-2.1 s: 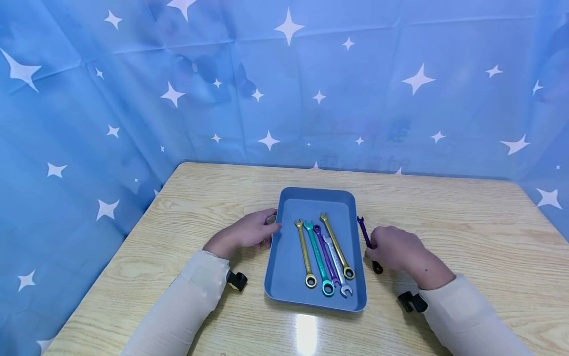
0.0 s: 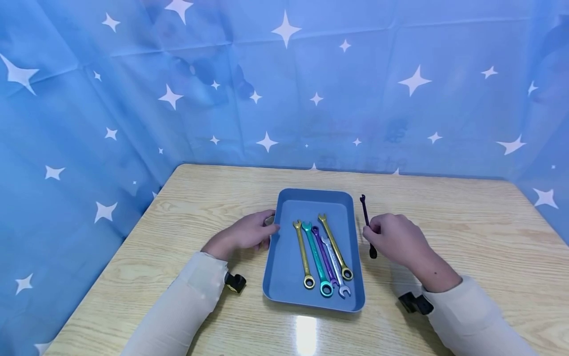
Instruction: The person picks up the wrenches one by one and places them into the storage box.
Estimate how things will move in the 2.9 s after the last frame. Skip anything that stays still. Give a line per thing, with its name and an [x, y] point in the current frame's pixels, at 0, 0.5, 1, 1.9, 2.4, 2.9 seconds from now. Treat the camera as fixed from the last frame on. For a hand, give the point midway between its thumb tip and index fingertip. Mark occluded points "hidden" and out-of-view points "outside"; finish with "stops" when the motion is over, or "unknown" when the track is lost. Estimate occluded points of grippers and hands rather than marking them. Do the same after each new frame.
small dark purple wrench: [368, 225] [360, 227] [354, 232] [349, 236] [346, 239] hidden
right hand: [380, 237] [374, 238] [367, 243] [361, 246] [358, 247] unknown

